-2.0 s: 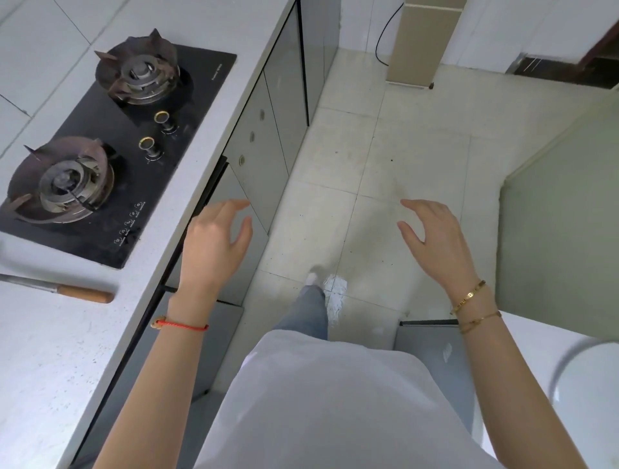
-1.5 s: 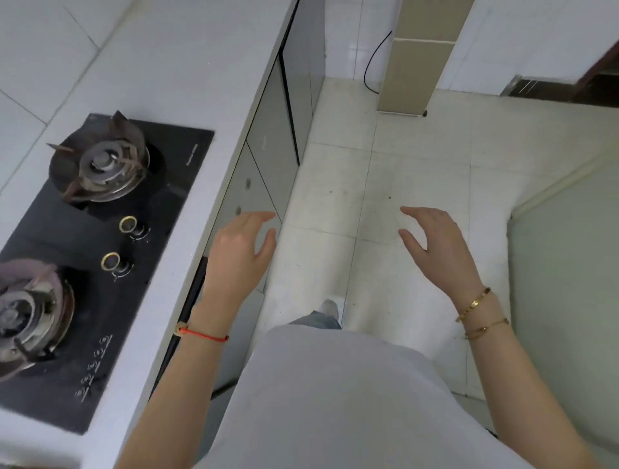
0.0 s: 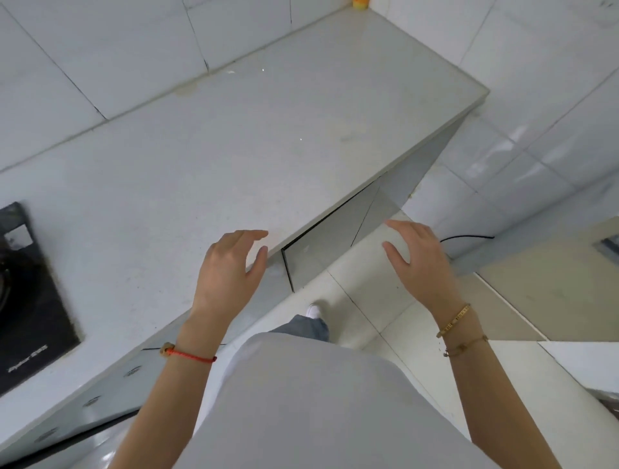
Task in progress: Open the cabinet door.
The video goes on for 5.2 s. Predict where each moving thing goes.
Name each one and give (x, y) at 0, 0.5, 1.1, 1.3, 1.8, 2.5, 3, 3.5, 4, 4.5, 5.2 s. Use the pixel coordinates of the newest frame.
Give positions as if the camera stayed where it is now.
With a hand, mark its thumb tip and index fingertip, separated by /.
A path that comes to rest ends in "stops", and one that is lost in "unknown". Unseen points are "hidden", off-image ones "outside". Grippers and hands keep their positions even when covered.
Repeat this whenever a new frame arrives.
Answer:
grey cabinet door with black frame: (261, 298) (261, 298) (261, 298) (261, 298) (261, 298) (261, 298) (246, 294) (250, 297) (257, 315) (275, 345) (232, 385)
left hand: (259, 251)/(261, 239) (272, 209)/(269, 198) (328, 262)/(315, 255) (326, 283)/(312, 277) (296, 320)/(287, 315) (282, 312)/(274, 308) (264, 270)/(258, 265) (266, 271)/(261, 267) (283, 307)/(278, 303) (314, 354)/(300, 355) (273, 466)/outside
right hand: (388, 244)/(389, 225) (369, 166)/(361, 151) (374, 187)/(358, 178) (370, 208)/(354, 200) (330, 265)/(319, 259) (312, 277)/(303, 269) (303, 271)/(292, 261) (304, 275)/(294, 263) (311, 302)/(300, 291) (316, 351)/(302, 343) (287, 433)/(271, 443)

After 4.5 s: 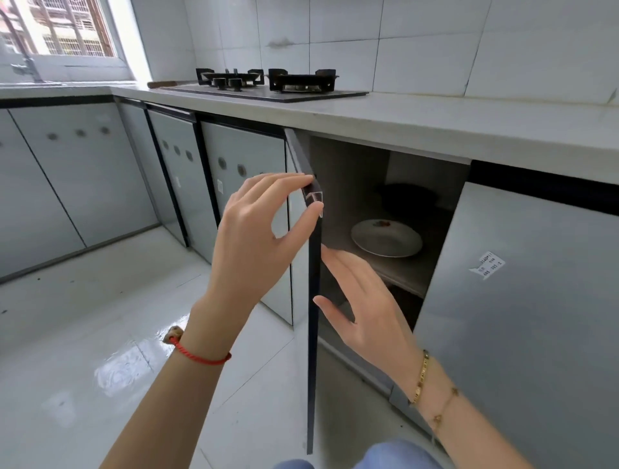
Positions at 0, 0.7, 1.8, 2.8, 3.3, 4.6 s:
grey cabinet door with black frame: (306, 295) (253, 256) (236, 255) (274, 288) stops
grey cabinet door with black frame: (522, 329) (522, 329) (522, 329) (522, 329) (589, 332) outside
left hand: (316, 201)/(309, 179) (138, 185)/(138, 166) (109, 184)/(98, 155) (438, 232)/(438, 207) (464, 221)/(461, 215) outside
right hand: (314, 296)/(324, 253) (176, 278)/(170, 230) (184, 250)/(179, 214) (470, 209)/(492, 175) (475, 204)/(502, 170) outside

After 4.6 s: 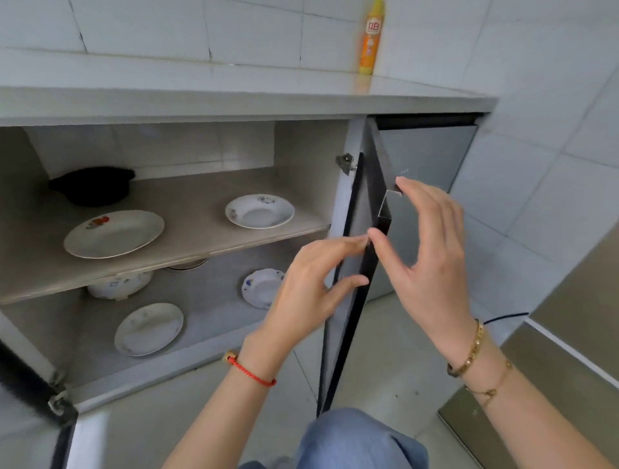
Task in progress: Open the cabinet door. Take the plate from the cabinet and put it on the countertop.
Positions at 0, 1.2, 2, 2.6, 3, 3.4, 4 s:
grey cabinet door with black frame: (358, 261) (401, 268) (410, 271) (405, 256) stops
white plate with pink and blue flower sprigs: (259, 211) (259, 211) (259, 211) (259, 211) (259, 211) (258, 210) (257, 225)
left hand: (367, 276)/(364, 243) (515, 266)/(522, 221) (379, 250)/(383, 222) (223, 253)/(224, 235) (219, 224)/(213, 215) (230, 213)/(219, 218) (228, 233)/(227, 234)
right hand: (378, 224)/(405, 183) (565, 210)/(588, 178) (515, 219)/(533, 183) (320, 234)/(321, 216) (294, 215)/(297, 206) (286, 209)/(291, 209) (287, 226)/(287, 229)

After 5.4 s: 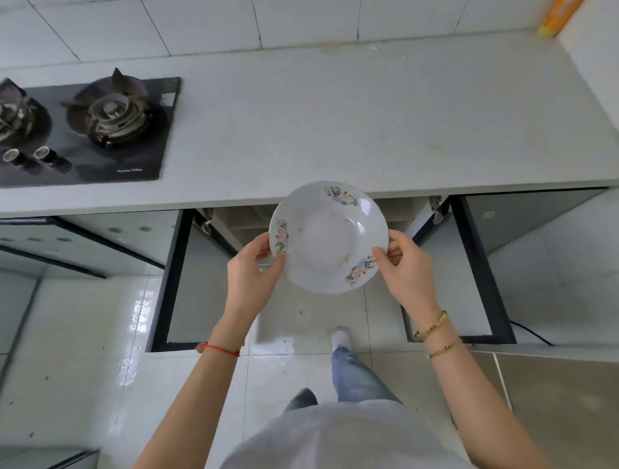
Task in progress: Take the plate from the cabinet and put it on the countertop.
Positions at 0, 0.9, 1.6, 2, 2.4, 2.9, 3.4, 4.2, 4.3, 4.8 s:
white plate with pink and blue flower sprigs: (329, 237) (231, 90) (228, 61) (234, 63) stops
left hand: (282, 254)/(283, 235) (195, 100)/(193, 91) (202, 70)/(201, 68) (209, 69)/(208, 66) (199, 63)/(193, 55) (183, 59)/(175, 41) (165, 118)/(156, 99) (122, 287)/(119, 263) (127, 297)/(125, 272) (180, 319)/(176, 294)
right hand: (376, 249)/(380, 235) (268, 94)/(273, 92) (255, 60)/(258, 59) (259, 64)/(263, 63) (262, 53)/(268, 47) (272, 42)/(272, 28) (276, 97)/(275, 80) (278, 260)/(282, 239) (284, 268)/(287, 246) (328, 286)/(330, 266)

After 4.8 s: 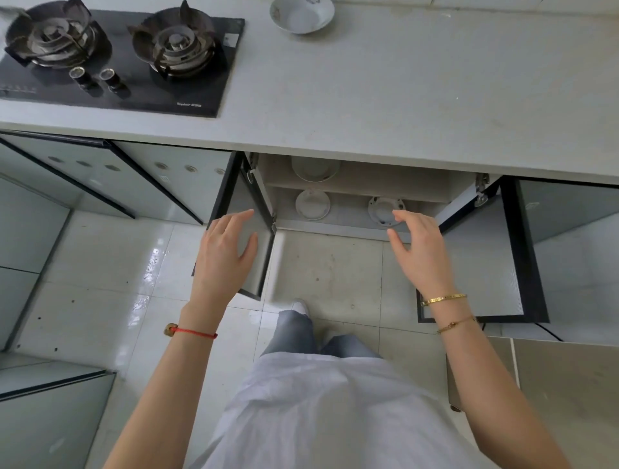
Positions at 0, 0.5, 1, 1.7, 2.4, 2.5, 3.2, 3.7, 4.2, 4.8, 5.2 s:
white plate with red-orange motif: (315, 166) (315, 166) (315, 166) (314, 163) (315, 172) (316, 175) (322, 208) (354, 195) (388, 118) (399, 22) (398, 6)
left hand: (251, 235)/(250, 212) (283, 220)/(281, 207) (291, 193)/(288, 185) (296, 168)/(293, 168) (296, 179)/(296, 173) (297, 182)/(296, 176) (298, 221)/(298, 213) (317, 211)/(312, 198) (347, 129)/(346, 117) (364, 27)/(363, 18) (367, 13)/(367, 7)
right hand: (391, 229)/(394, 212) (374, 216)/(376, 205) (347, 194)/(350, 186) (332, 165)/(336, 165) (335, 177)/(337, 176) (336, 180)/(338, 178) (348, 217)/(350, 207) (391, 211)/(394, 197) (424, 137)/(427, 127) (431, 42)/(435, 37) (428, 17)/(430, 15)

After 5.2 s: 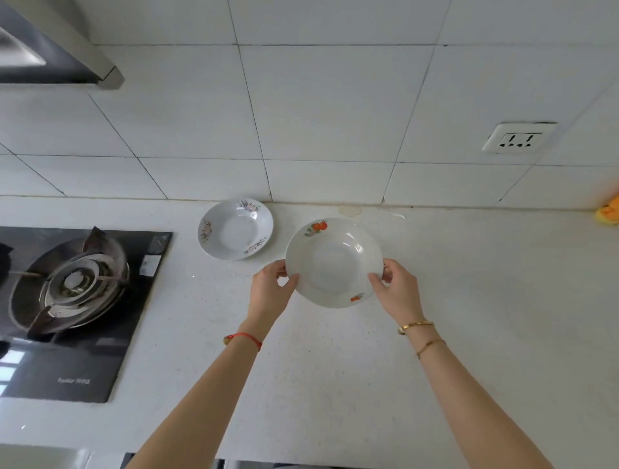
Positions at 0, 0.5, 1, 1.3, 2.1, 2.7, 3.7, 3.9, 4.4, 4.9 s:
white plate with red-orange motif: (334, 262) (327, 233) (326, 231) (325, 231) (325, 231) (325, 231) (325, 231) (325, 231) hidden hidden
left hand: (296, 277)/(296, 265) (298, 246)/(295, 241) (299, 242)/(293, 237) (292, 239)/(283, 228) (259, 353)/(254, 327) outside outside outside outside (244, 428)/(243, 417)
right hand: (372, 276)/(375, 270) (357, 238)/(358, 233) (353, 237)/(356, 233) (358, 234)/(368, 227) (392, 321)/(391, 297) outside outside outside outside (296, 412)/(298, 402)

